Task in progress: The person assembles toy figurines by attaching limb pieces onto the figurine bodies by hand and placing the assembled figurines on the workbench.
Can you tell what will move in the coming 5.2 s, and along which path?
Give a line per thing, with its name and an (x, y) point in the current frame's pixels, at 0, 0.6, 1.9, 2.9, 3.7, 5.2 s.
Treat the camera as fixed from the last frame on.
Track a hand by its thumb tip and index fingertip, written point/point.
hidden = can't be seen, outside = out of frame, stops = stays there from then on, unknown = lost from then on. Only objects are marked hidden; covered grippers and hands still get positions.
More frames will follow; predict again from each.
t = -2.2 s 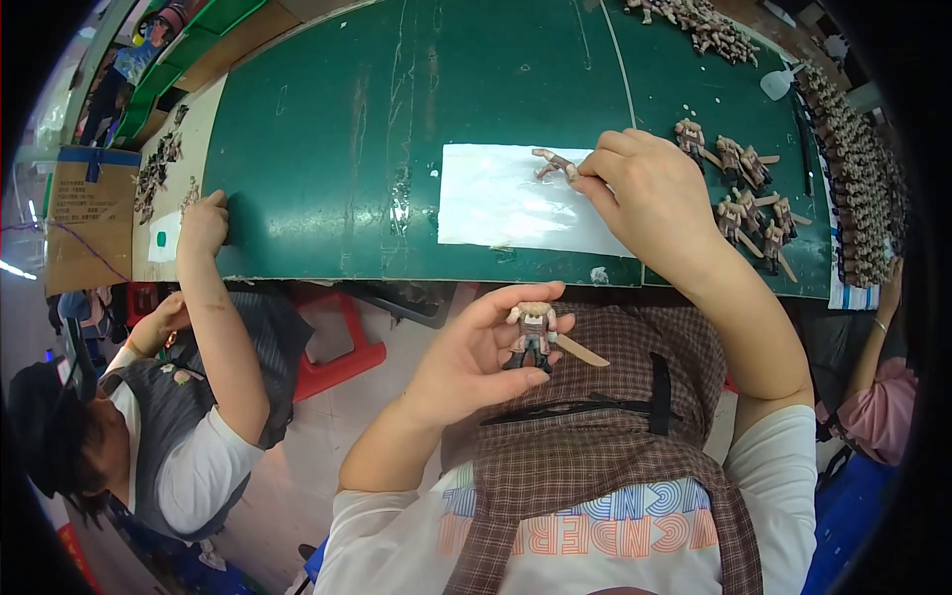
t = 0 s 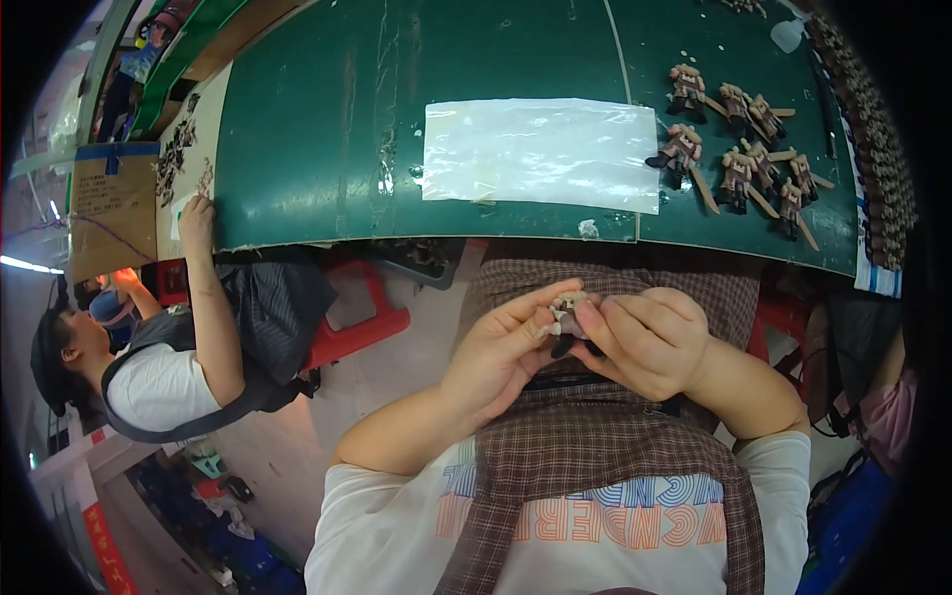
figurine body with sword: (686, 89) (686, 89) (583, 26) (528, 263) (566, 241) (598, 224)
figurine limb piece: hidden hidden (680, 12) (547, 112) (608, 264) (599, 239)
left hand: (549, 311)/(573, 283) (443, 262)/(439, 248) (581, 56)/(572, 10) (535, 318)/(538, 216) (582, 297)/(566, 186) (572, 224)/(582, 177)
right hand: (588, 338)/(588, 309) (735, 72)/(728, 54) (674, 21)/(675, 5) (583, 125)/(590, 112) (638, 261)/(650, 245) (644, 260)/(638, 231)

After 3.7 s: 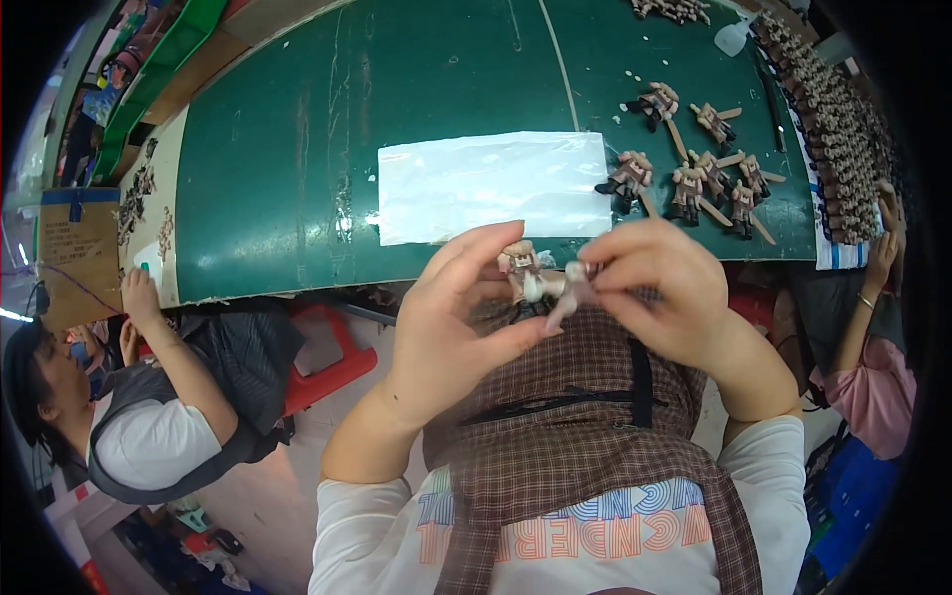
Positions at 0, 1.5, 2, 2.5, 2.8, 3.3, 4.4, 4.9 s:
figurine body with sword: (524, 277) (554, 257) (538, 302) (534, 339) (497, 354) (397, 299) hidden hidden
figurine limb piece: (567, 295) (556, 271) hidden hidden hidden (394, 294) hidden hidden
left hand: (545, 327)/(519, 223) (528, 260)/(535, 210) (499, 303)/(501, 256) (495, 317)/(512, 288) (476, 339)/(494, 302) (394, 288)/(388, 272) (400, 254)/(381, 230) (549, 377)/(544, 342)
right hand: (595, 288)/(607, 272) (602, 286)/(594, 260) (558, 344)/(560, 301) (579, 347)/(580, 322) (539, 363)/(535, 343) (560, 358)/(544, 326) (686, 246)/(686, 224) (638, 13)/(620, 0)

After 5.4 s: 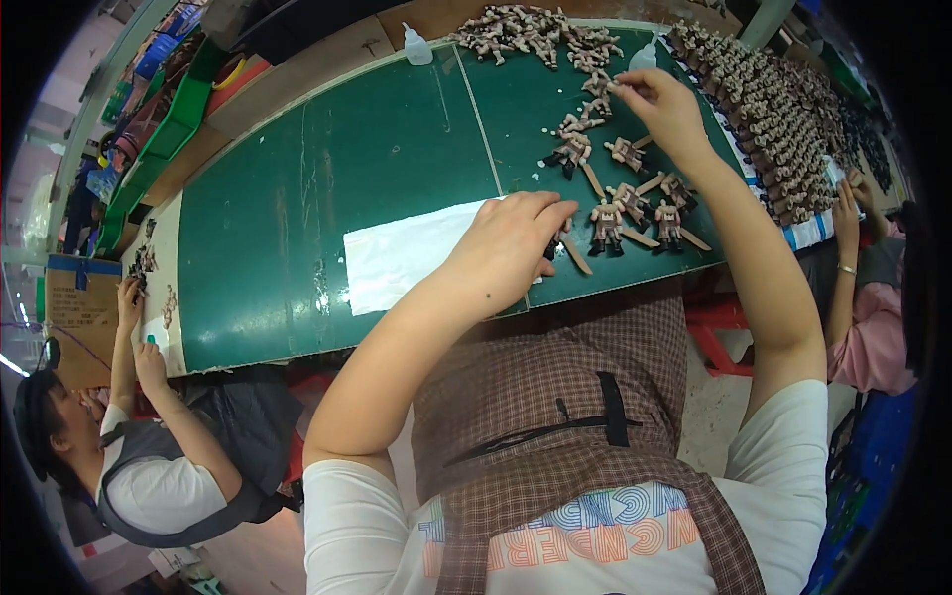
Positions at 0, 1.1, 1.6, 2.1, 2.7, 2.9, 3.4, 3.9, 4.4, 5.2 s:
figurine body with sword: (556, 235) (482, 366) (448, 348) (459, 332) (463, 337) (464, 344) (468, 333) (487, 357) hidden hidden
figurine limb piece: (607, 85) (430, 225) (428, 223) (494, 361) (499, 364) (489, 365) (471, 340) (482, 359) hidden hidden
figurine body with sword: (573, 152) (573, 152) (573, 152) (573, 152) (573, 152) (573, 152) (573, 152) (573, 152) (573, 152) (594, 151)
left hand: (541, 260)/(565, 203) (496, 408)/(496, 333) (470, 384)/(454, 306) (503, 397)/(460, 294) (485, 408)/(466, 303) (461, 374)/(466, 305) (450, 341)/(460, 300) (471, 367)/(482, 330) (328, 362)/(313, 346) (572, 180)/(593, 135)
right hand: (616, 87)/(617, 75) (463, 230)/(466, 219) (465, 234)/(465, 226) (529, 353)/(514, 344) (539, 360)/(522, 347) (537, 363)/(516, 347) (506, 363)/(483, 323) (515, 376)/(496, 344) (601, 99)/(587, 80) (637, 136)/(623, 119)

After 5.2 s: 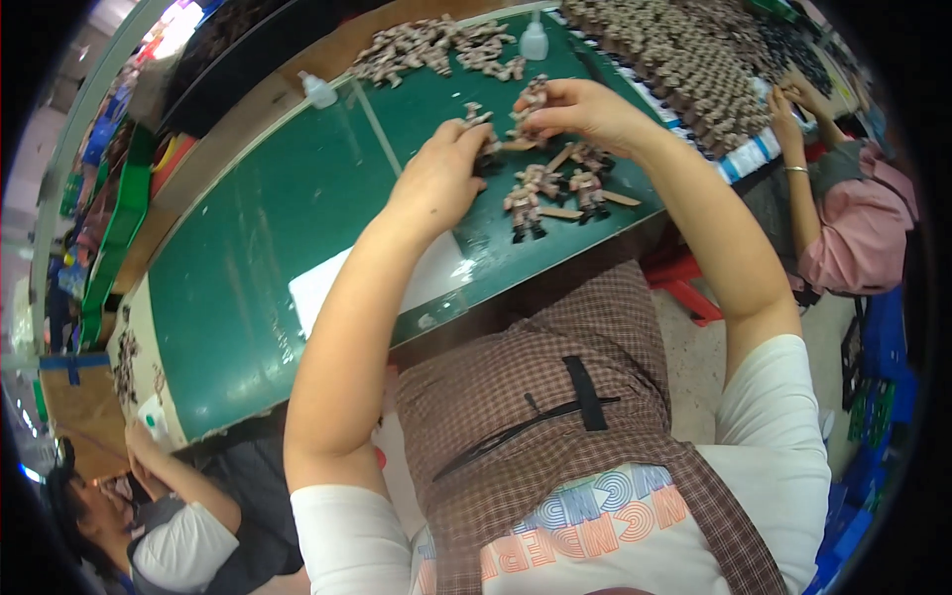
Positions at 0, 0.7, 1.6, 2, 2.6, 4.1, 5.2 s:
figurine body with sword: (486, 149) (421, 175) (408, 387) (398, 383) (373, 357) (395, 370) hidden
figurine limb piece: (531, 101) (484, 92) (349, 250) (347, 270) (405, 366) (406, 371) hidden
figurine limb piece: (474, 115) (474, 115) (474, 115) (474, 115) (474, 115) (474, 115) (418, 155)
left hand: (475, 182)/(484, 134) (424, 209)/(418, 154) (438, 422)/(406, 349) (425, 415)/(385, 345) (424, 388)/(364, 322) (387, 376)/(393, 338) (522, 260)/(507, 206)
right hand: (523, 121)/(509, 110) (482, 109)/(482, 101) (375, 249)/(379, 238) (370, 270)/(377, 262) (440, 355)/(418, 346) (436, 375)/(404, 345) (427, 149)/(421, 135)

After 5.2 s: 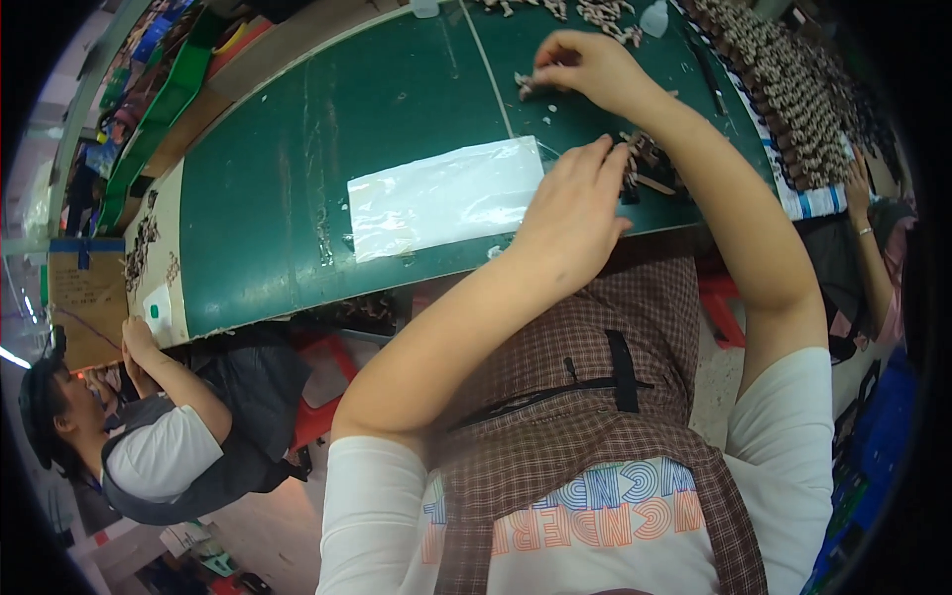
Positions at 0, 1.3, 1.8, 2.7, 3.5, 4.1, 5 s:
figurine body with sword: (626, 173) (546, 280) (418, 272) (464, 264) (445, 249) (471, 303) hidden
figurine limb piece: (533, 82) (445, 162) (438, 155) (515, 298) (466, 272) (471, 322) hidden
left hand: (619, 220)/(622, 161) (582, 316)/(590, 254) (490, 330)/(466, 247) (521, 337)/(496, 237) (440, 270)/(456, 227) (442, 318)/(453, 287) (639, 181)/(639, 142)
right hand: (544, 79)/(540, 64) (486, 160)/(478, 147) (477, 165)/(480, 156) (565, 301)/(545, 281) (509, 289)/(486, 246) (524, 308)/(495, 254) (616, 70)/(612, 57)

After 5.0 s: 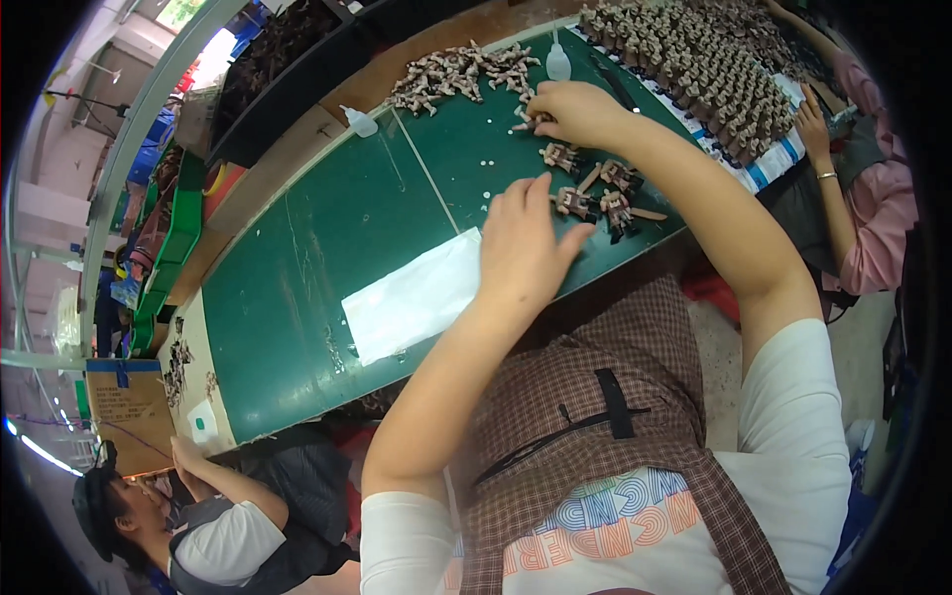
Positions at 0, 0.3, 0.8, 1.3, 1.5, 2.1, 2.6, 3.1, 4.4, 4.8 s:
figurine body with sword: (574, 202) (568, 217) (564, 305) (488, 382) (482, 377) (460, 372) (464, 375) (439, 373) (444, 357) (436, 362)
figurine limb piece: (528, 118) (526, 117) (489, 151) (473, 185) (465, 175) (467, 184) (418, 273) (407, 282) (463, 373) (467, 378)
left hand: (578, 238)/(567, 202) (577, 241)/(547, 198) (574, 333)/(558, 272) (504, 409)/(478, 350) (493, 402)/(469, 345) (480, 403)/(449, 347) (485, 401)/(449, 345) (462, 400)/(425, 345) (489, 393)/(429, 330) (442, 400)/(427, 333)
right hand: (543, 130)/(536, 118) (531, 136)/(532, 125) (489, 172)/(489, 165) (489, 197)/(479, 171) (482, 191)/(460, 154) (475, 185)/(474, 171) (444, 265)/(434, 255) (429, 279)/(428, 270) (500, 360)/(480, 354) (506, 363)/(482, 355)

